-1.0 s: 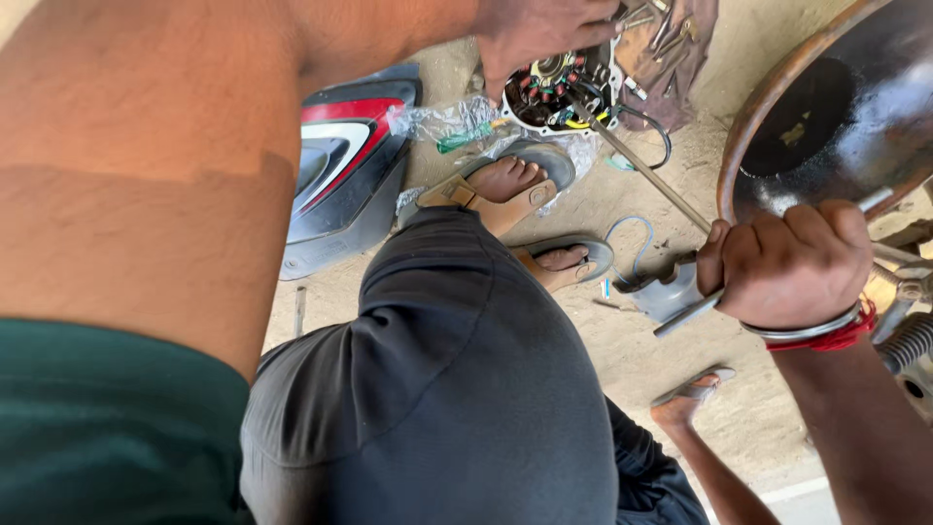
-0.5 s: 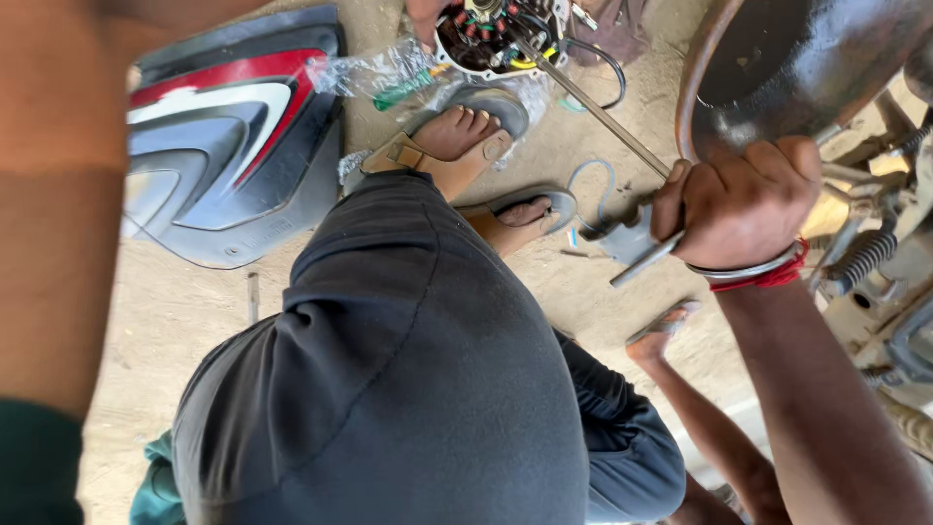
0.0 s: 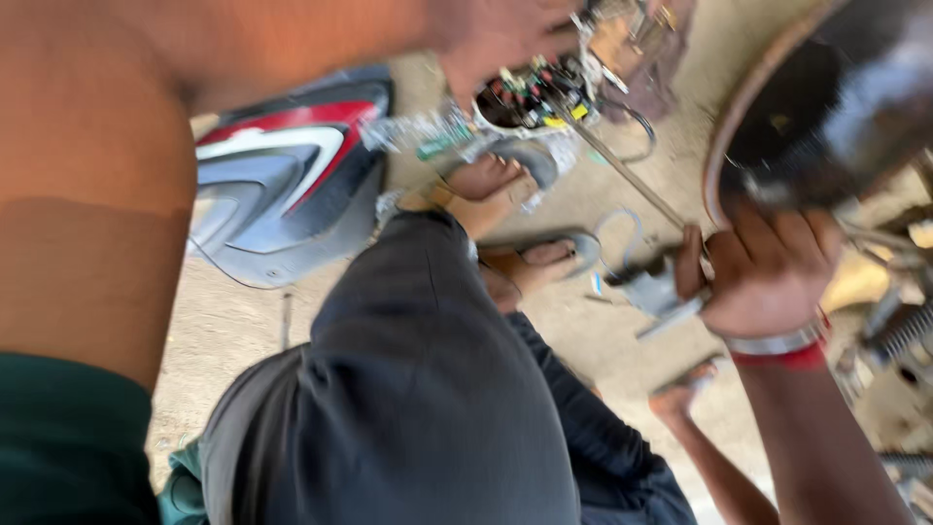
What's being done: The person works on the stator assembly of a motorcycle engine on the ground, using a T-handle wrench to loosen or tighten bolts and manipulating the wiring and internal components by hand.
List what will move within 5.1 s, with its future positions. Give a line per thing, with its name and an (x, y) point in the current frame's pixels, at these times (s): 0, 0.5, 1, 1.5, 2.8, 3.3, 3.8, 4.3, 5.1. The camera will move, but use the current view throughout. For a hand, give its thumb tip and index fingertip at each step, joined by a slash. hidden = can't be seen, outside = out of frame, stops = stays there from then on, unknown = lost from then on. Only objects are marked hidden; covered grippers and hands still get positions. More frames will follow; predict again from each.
metal T-handle wrench: (644, 190) (582, 222) (583, 222) (577, 230) (594, 236) (612, 240) (595, 225) (605, 235) (612, 237)
engine cover with stator coils and wiring: (536, 90) (519, 98) (515, 99) (524, 102) (554, 101) (549, 102) (540, 109) (544, 115) (559, 118)
left hand: (442, 109)/(558, 24) (452, 114)/(553, 45) (413, 104)/(496, 51) (452, 104)/(513, 74) (374, 113)/(448, 69) (392, 120)/(473, 65) (467, 126)/(545, 79) (486, 146)/(559, 85) (475, 156)/(553, 99)
right hand: (686, 225)/(713, 236) (622, 283)/(649, 279) (620, 288)/(638, 281) (633, 280)/(614, 304) (662, 301)/(637, 295) (692, 303)/(698, 283) (639, 280)/(656, 297) (665, 286)/(659, 318) (669, 296)/(658, 324)

